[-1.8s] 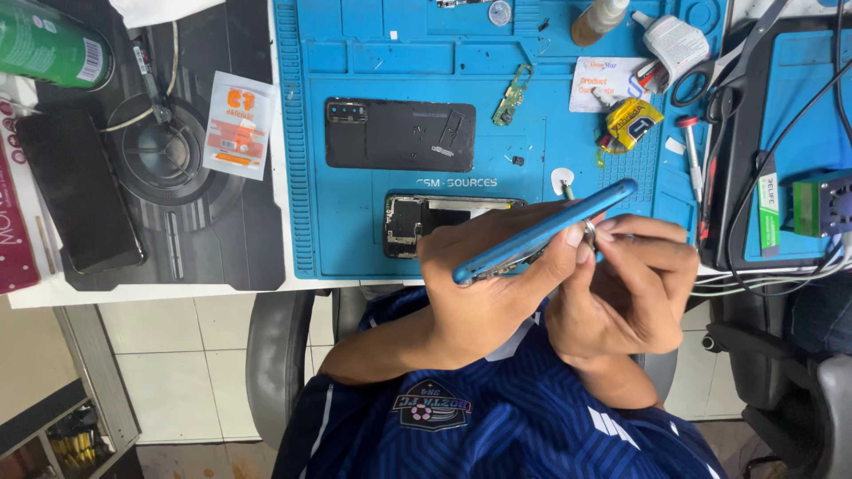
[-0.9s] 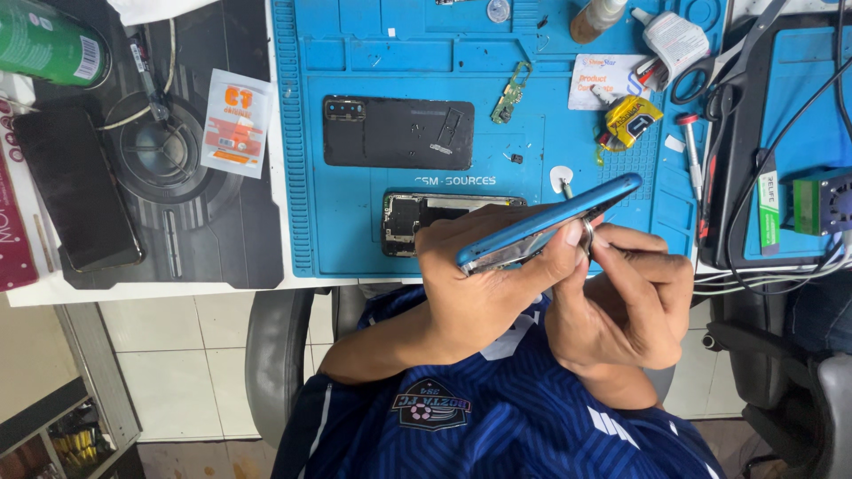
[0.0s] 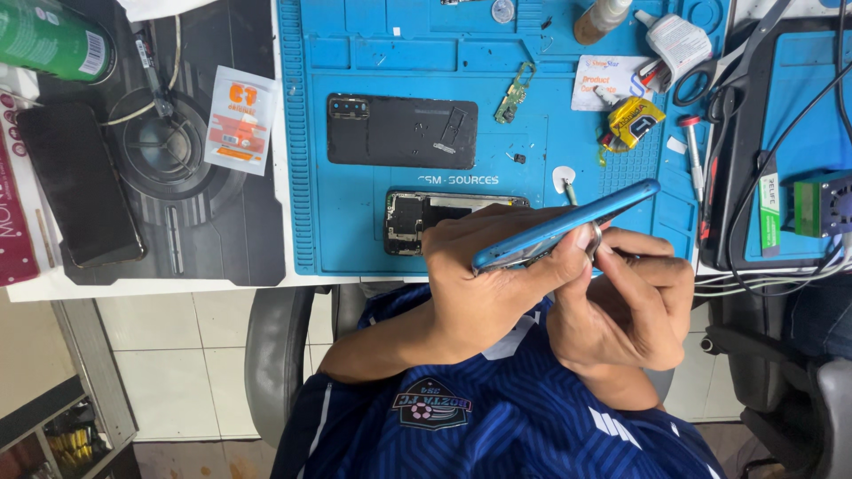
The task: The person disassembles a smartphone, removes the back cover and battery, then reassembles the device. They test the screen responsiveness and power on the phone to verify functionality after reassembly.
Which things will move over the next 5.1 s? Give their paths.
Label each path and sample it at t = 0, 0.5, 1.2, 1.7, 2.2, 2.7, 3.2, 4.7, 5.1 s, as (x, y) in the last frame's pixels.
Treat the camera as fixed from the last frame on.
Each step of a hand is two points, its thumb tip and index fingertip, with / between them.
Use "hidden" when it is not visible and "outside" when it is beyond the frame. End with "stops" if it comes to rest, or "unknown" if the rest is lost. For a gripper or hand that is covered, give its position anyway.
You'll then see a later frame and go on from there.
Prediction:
blue phone midframe: (564, 229) (566, 231) (561, 222) (557, 221) (553, 211) (547, 203) (524, 204) (568, 220) (560, 208)
silver tweezers: (594, 241) (595, 242) (590, 238) (587, 240) (586, 237) (581, 237) (575, 246) (587, 249) (583, 234)
left hand: (583, 237)/(573, 210) (581, 242)/(572, 212) (581, 238)/(570, 211) (575, 237)/(566, 214) (563, 227)/(576, 207) (570, 219)/(574, 205) (568, 223)/(573, 203) stops
right hand: (567, 248)/(608, 244) (569, 249)/(611, 243) (562, 240)/(602, 241) (561, 240)/(598, 242) (560, 237)/(596, 238) (561, 231)/(595, 230) (556, 245)/(586, 246) (570, 252)/(601, 252) (557, 235)/(590, 242)

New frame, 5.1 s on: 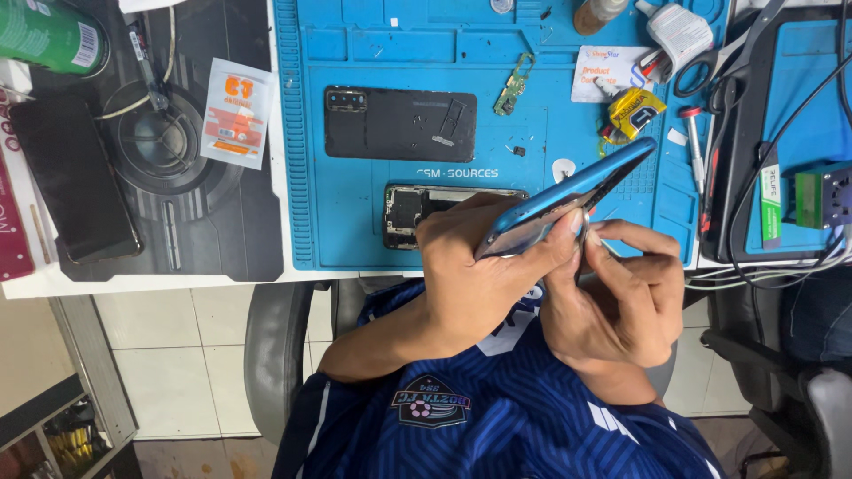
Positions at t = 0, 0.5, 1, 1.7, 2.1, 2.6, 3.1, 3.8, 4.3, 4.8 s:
blue phone midframe: (560, 205) (556, 202) (552, 204) (514, 187) (511, 185) (528, 192) (530, 194) (542, 195) (545, 195) (558, 200)
silver tweezers: (583, 232) (578, 222) (577, 220) (615, 232) (618, 219) (617, 216) (610, 216) (602, 218) (603, 220) (600, 234)
left hand: (570, 223)/(557, 200) (568, 214)/(555, 200) (561, 217)/(550, 194) (554, 206)/(557, 192) (549, 201)/(556, 187) (544, 205)/(563, 168) (549, 220)/(565, 172) (556, 229)/(557, 177) (553, 236)/(556, 186) (535, 274)/(562, 187)
right hand: (557, 233)/(590, 239) (551, 223)/(582, 229) (554, 224)/(579, 226) (604, 239)/(623, 230) (566, 213)/(598, 204) (572, 191)/(585, 197) (569, 194)/(585, 195) (561, 196)/(581, 206) (566, 194)/(588, 195) (566, 196)/(586, 199)

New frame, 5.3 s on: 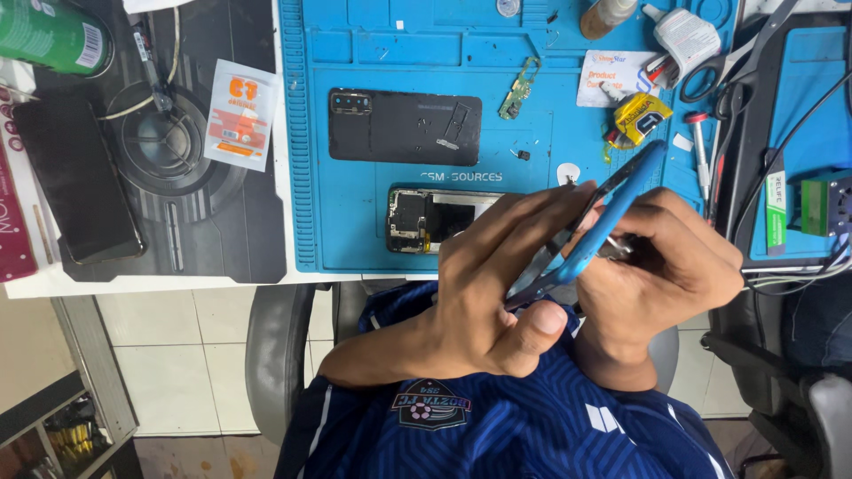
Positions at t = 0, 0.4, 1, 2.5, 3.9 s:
blue phone midframe: (586, 226) (535, 194) (504, 193) (308, 177) (398, 169)
phone body with screen and battery: (457, 220) (457, 220) (457, 220) (447, 224) (475, 214)
silver tweezers: (615, 246) (599, 185) (612, 144) (608, 177) (608, 177)
left hand: (560, 300)/(581, 190) (509, 218)/(551, 169) (493, 202)/(518, 153) (264, 207)/(319, 125) (361, 187)/(409, 143)
right hand: (573, 205)/(603, 207) (561, 178)/(579, 212) (604, 156)/(614, 148) (534, 241)/(507, 204) (502, 223)/(467, 205)

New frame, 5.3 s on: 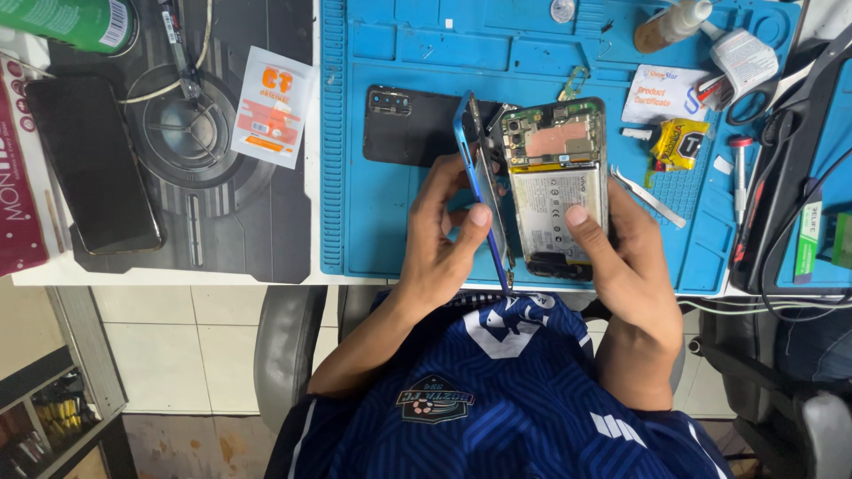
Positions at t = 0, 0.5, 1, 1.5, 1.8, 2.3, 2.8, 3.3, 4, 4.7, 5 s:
blue phone midframe: (485, 193) (493, 190) (489, 191) (488, 192) (490, 194) (491, 181) (508, 183) (525, 166) (569, 156) (590, 154) (583, 157)
phone body with screen and battery: (556, 190) (535, 186) (524, 186) (515, 188) (514, 189) (506, 178) (521, 180) (522, 166) (569, 156) (590, 154) (583, 157)
left hand: (491, 207)/(488, 161) (503, 220)/(490, 153) (498, 225)/(483, 150) (499, 225)/(482, 151) (505, 229)/(483, 150) (518, 219)/(477, 137) (528, 213)/(484, 141) (537, 198)/(491, 130) (522, 221)/(521, 208) (530, 232)/(534, 225) (536, 234)/(537, 229)
right hand: (570, 210)/(561, 175) (543, 208)/(543, 191) (532, 208)/(540, 183) (516, 209)/(523, 176) (514, 212)/(525, 180) (530, 226)/(548, 197) (548, 223)/(567, 195) (535, 228)/(575, 189) (602, 209)/(637, 167) (633, 203)/(645, 153) (624, 196)/(636, 155)

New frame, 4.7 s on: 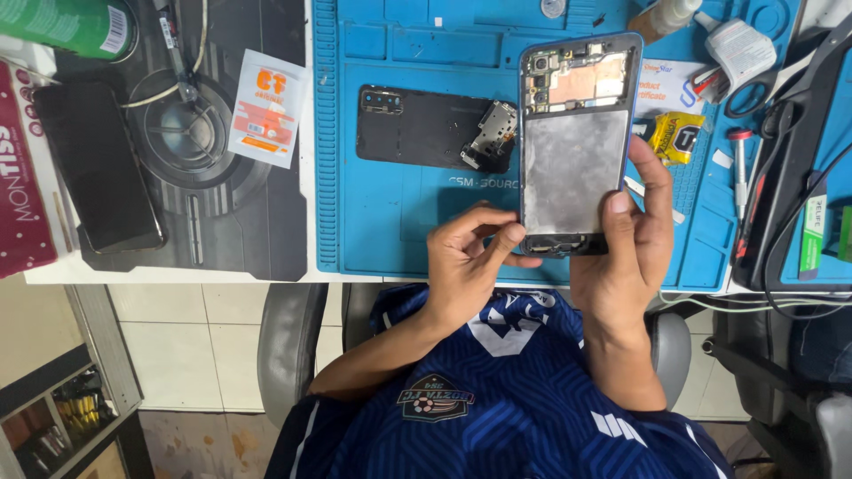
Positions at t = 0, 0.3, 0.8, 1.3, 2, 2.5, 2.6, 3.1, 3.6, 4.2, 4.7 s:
blue phone midframe: (575, 149) (569, 152) (598, 146) (589, 163) (616, 206) (594, 237) (587, 241) (588, 282) (606, 280) (599, 293) (586, 307)
phone body with screen and battery: (575, 149) (569, 152) (598, 146) (592, 163) (612, 199) (591, 233) (586, 237) (586, 270) (602, 263) (600, 262) (586, 268)
left hand: (519, 228)/(523, 221) (524, 230)/(526, 225) (542, 232)/(536, 213) (552, 205)/(537, 196) (567, 253)/(555, 238) (560, 251)/(553, 233) (559, 253)/(553, 236) (575, 294)/(565, 269) (575, 313)/(563, 271) (566, 308)/(556, 289) (551, 339)/(533, 317)
right hand: (617, 197)/(630, 146) (611, 190)/(624, 148) (629, 189)/(621, 149) (606, 199)/(597, 169) (704, 153)/(652, 178) (671, 227)/(642, 169) (630, 229)/(621, 188) (697, 272)/(649, 241) (760, 241)/(707, 224) (769, 305)/(740, 282) (624, 325)/(644, 295)

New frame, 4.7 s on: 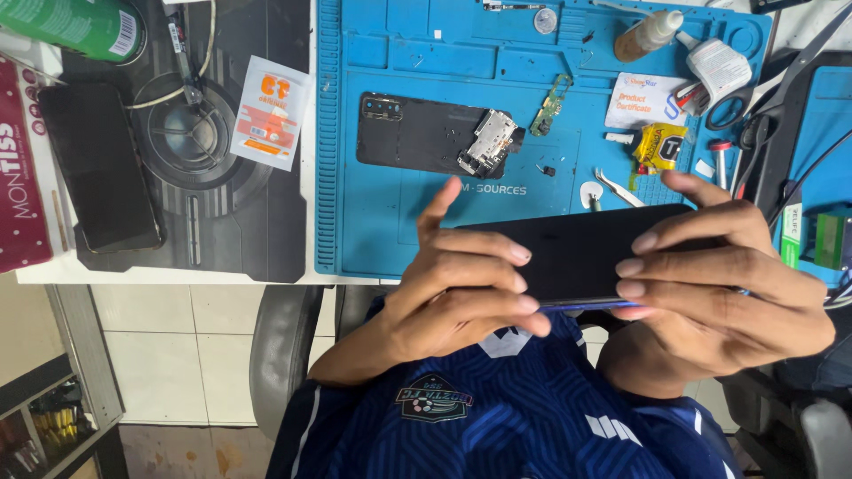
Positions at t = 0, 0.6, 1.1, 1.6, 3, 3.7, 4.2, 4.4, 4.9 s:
blue phone midframe: (580, 295) (576, 318) (571, 328) (533, 289) (520, 299) (526, 302) (610, 272) (620, 273) (622, 273)
phone body with screen and battery: (580, 258) (580, 270) (575, 280) (538, 249) (528, 258) (533, 260) (593, 228) (605, 230) (610, 231)
left hand: (548, 329)/(531, 305) (504, 333)/(492, 313) (478, 353)/(483, 324) (502, 309)/(492, 282) (517, 313)/(483, 293) (516, 319)/(481, 304) (538, 333)/(495, 338) (549, 339)/(508, 339) (559, 339)/(515, 339)
right hand: (617, 310)/(634, 281) (620, 322)/(640, 302) (619, 327)/(640, 305) (543, 288)/(559, 264) (524, 300)/(552, 271) (541, 306)/(555, 286) (624, 301)/(569, 153) (629, 301)/(598, 153) (627, 307)/(703, 146)

